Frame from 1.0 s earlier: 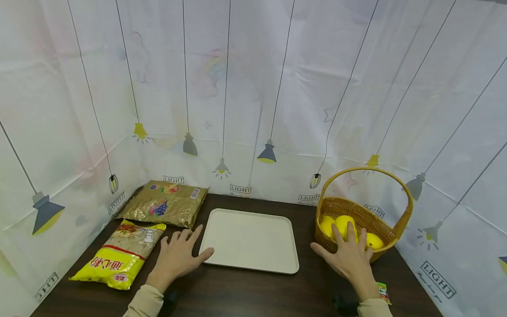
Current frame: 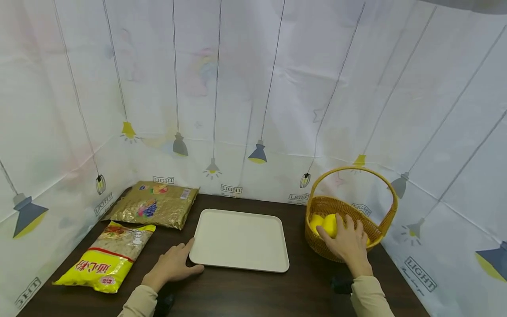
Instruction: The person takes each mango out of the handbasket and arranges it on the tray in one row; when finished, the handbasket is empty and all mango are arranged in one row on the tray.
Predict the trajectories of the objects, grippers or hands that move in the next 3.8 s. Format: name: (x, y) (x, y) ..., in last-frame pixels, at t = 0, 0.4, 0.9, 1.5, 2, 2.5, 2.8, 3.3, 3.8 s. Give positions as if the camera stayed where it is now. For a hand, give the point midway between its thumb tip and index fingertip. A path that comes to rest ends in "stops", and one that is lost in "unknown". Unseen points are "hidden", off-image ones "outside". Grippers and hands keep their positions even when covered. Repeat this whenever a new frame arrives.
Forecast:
yellow mango: (332, 225) (332, 224) (331, 223) (331, 223) (327, 221) (316, 221) (302, 224) (276, 240) (268, 240)
right hand: (334, 219) (334, 217) (331, 219) (333, 219) (332, 217) (322, 218) (307, 222) (282, 238) (273, 240)

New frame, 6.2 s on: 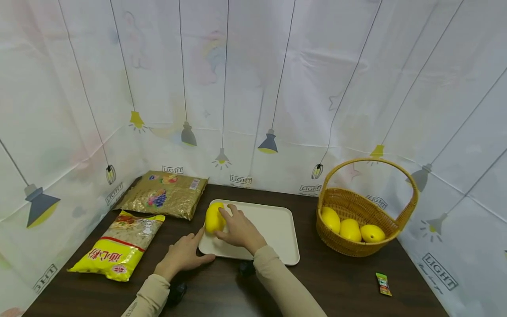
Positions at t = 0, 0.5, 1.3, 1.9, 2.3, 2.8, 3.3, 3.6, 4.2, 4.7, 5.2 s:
yellow mango: (372, 233) (372, 233) (372, 233) (372, 233) (373, 233) (372, 233) (371, 232) (370, 231) (371, 230) (374, 226) (381, 225)
right hand: (227, 218) (254, 217) (330, 216) (372, 223) (379, 226) (380, 226) (376, 224) (375, 224) (374, 224) (379, 219) (384, 218)

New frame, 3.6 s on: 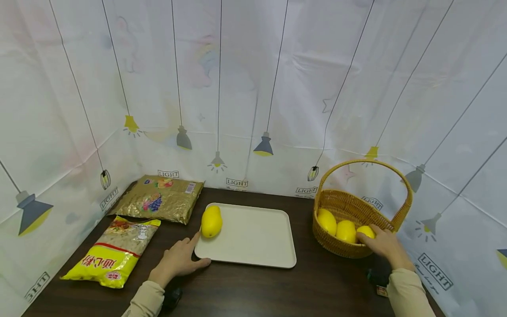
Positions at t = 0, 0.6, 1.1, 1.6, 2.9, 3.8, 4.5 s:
yellow mango: (366, 232) (366, 231) (369, 228) (376, 226) (351, 222) (288, 232) (269, 231)
right hand: (371, 225) (370, 225) (374, 220) (380, 219) (354, 218) (291, 230) (274, 230)

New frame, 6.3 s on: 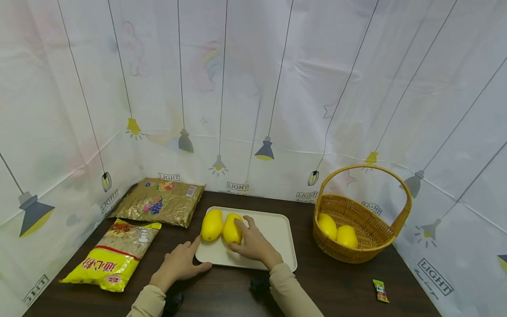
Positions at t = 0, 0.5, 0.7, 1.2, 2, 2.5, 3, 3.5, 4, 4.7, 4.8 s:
yellow mango: (346, 237) (346, 237) (346, 237) (346, 237) (346, 237) (347, 234) (347, 234) (347, 234) (350, 231) (347, 221) (345, 219)
right hand: (241, 230) (250, 230) (257, 229) (294, 222) (342, 221) (352, 228) (351, 230) (351, 231) (355, 226) (352, 217) (350, 216)

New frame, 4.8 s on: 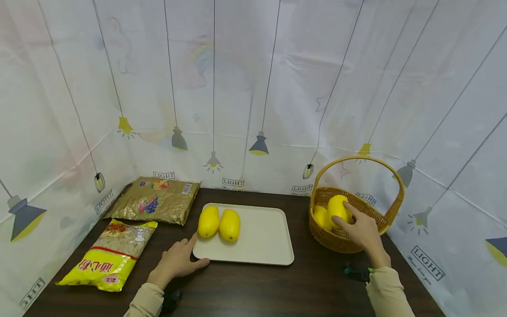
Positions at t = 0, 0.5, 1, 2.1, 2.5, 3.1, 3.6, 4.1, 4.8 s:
yellow mango: (339, 210) (320, 216) (292, 221) (252, 227) stops
right hand: (345, 207) (326, 213) (299, 219) (260, 223) (257, 223) (259, 220) (281, 213) (310, 209) (335, 206)

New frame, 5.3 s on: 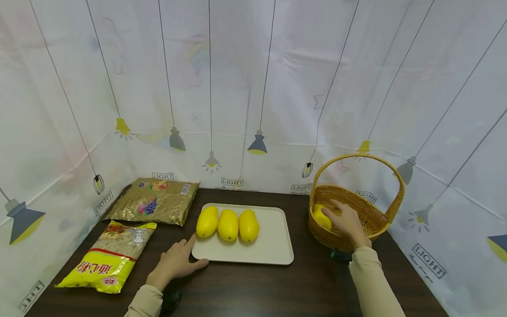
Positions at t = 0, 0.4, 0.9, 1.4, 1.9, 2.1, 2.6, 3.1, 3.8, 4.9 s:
yellow mango: (322, 216) (322, 215) (322, 214) (323, 213) (327, 209) (328, 207) (323, 206) (319, 208) (295, 218) (269, 228)
right hand: (332, 202) (327, 203) (325, 208) (327, 207) (333, 200) (334, 199) (329, 199) (326, 201) (300, 212) (275, 221)

